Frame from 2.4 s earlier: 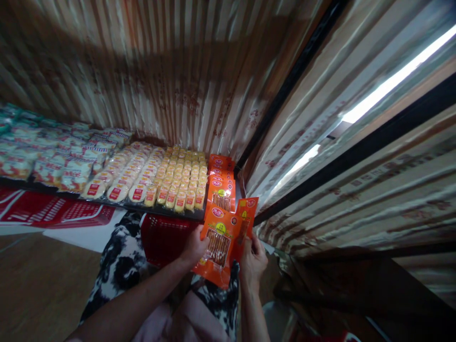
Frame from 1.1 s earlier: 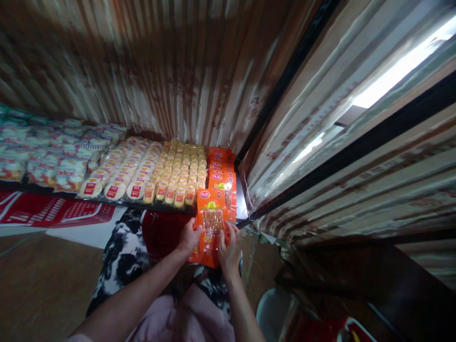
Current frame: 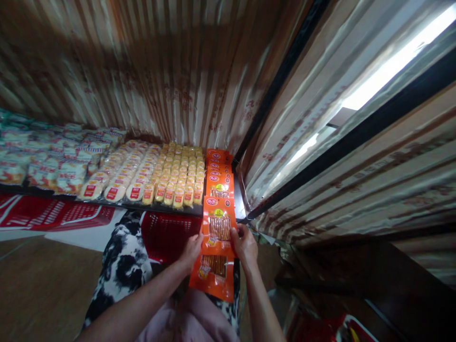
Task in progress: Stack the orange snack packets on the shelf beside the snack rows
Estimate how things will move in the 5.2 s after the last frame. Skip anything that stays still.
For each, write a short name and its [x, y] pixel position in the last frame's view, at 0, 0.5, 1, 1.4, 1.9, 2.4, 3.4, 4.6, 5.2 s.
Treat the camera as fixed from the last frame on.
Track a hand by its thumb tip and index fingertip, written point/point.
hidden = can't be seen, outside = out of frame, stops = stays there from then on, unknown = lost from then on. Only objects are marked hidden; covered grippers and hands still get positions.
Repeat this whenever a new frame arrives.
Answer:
orange snack packet: [219, 225] [217, 223] [216, 216] [216, 213] [218, 212] [218, 208] [221, 202] [221, 197] [221, 197]
left hand: [205, 230]/[207, 241] [214, 240]/[212, 239] unknown
right hand: [234, 228]/[234, 229] [234, 226]/[236, 221] [233, 221]/[231, 221] [232, 218]/[230, 220] [233, 216]/[232, 217] [235, 209]/[232, 206] [235, 208]/[231, 205] [229, 203]/[229, 197] [228, 206]/[230, 199]

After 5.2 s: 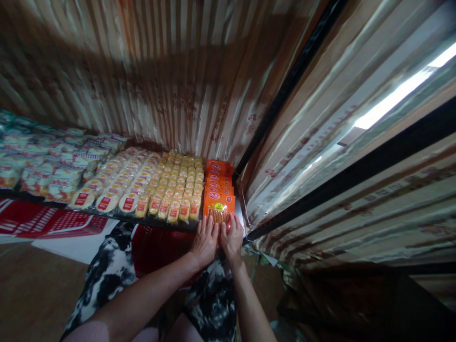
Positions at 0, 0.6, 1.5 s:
left hand: [216, 242]/[217, 225] [215, 234]/[217, 219] [219, 233]/[217, 217]
right hand: [225, 223]/[229, 215] [226, 218]/[228, 210] [221, 238]/[221, 226]

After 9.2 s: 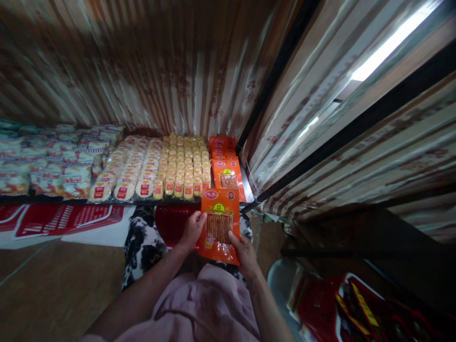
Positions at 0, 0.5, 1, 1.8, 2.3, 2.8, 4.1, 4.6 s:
orange snack packet: [219, 225] [229, 223] [235, 220] [226, 220] [225, 216] [222, 220] [222, 221] [221, 211]
left hand: [208, 213]/[207, 218] [213, 215]/[211, 210] [225, 217]/[226, 211] [237, 227]/[236, 229] [224, 211]/[228, 224] [217, 209]/[225, 215] [212, 207]/[222, 210] [213, 198]/[222, 200]
right hand: [229, 232]/[223, 229] [235, 230]/[231, 226] [239, 227]/[235, 221] [225, 236]/[224, 224] [218, 236]/[223, 220] [231, 229]/[231, 221] [236, 215]/[236, 209] [234, 218]/[230, 210]

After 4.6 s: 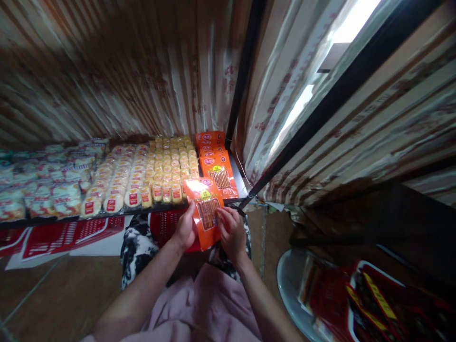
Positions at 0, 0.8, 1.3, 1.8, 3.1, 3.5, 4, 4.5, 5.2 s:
orange snack packet: [207, 212] [207, 197] [221, 215] [217, 214] [221, 194] [221, 189] [220, 185] stops
left hand: [196, 200]/[207, 200] [212, 220]/[218, 213] [213, 225]/[207, 215] [210, 221]/[206, 222] [218, 206]/[212, 195] [217, 201]/[218, 197] [217, 199]/[221, 196] [219, 202]/[219, 192] [224, 205]/[222, 193]
right hand: [221, 217]/[217, 210] [218, 235]/[214, 217] [233, 224]/[230, 220] [230, 222]/[229, 219] [235, 207]/[233, 199] [233, 200]/[231, 194] [232, 197]/[229, 190] stops

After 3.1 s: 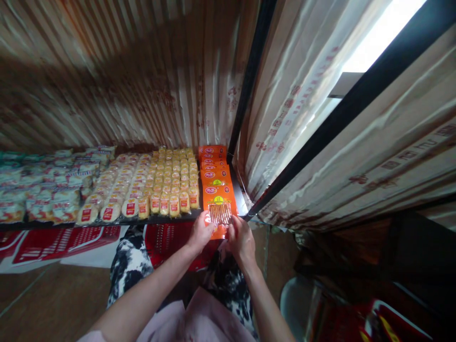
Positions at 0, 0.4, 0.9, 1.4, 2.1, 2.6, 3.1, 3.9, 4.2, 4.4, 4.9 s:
orange snack packet: [219, 211] [220, 205] [219, 200] [219, 200] [219, 199] [217, 198] [217, 196] [217, 195] stops
left hand: [215, 224]/[210, 211] [215, 218]/[217, 214] [215, 216]/[219, 213] [217, 219]/[218, 208] [222, 222]/[221, 209] [220, 221]/[220, 207] [222, 221]/[220, 205] [222, 218]/[220, 203] stops
right hand: [233, 226]/[231, 217] [231, 218]/[230, 211] [230, 215]/[228, 207] [230, 215]/[229, 207] [230, 214]/[229, 206] [224, 208]/[223, 198] [222, 204]/[222, 193] [222, 200]/[223, 190] stops

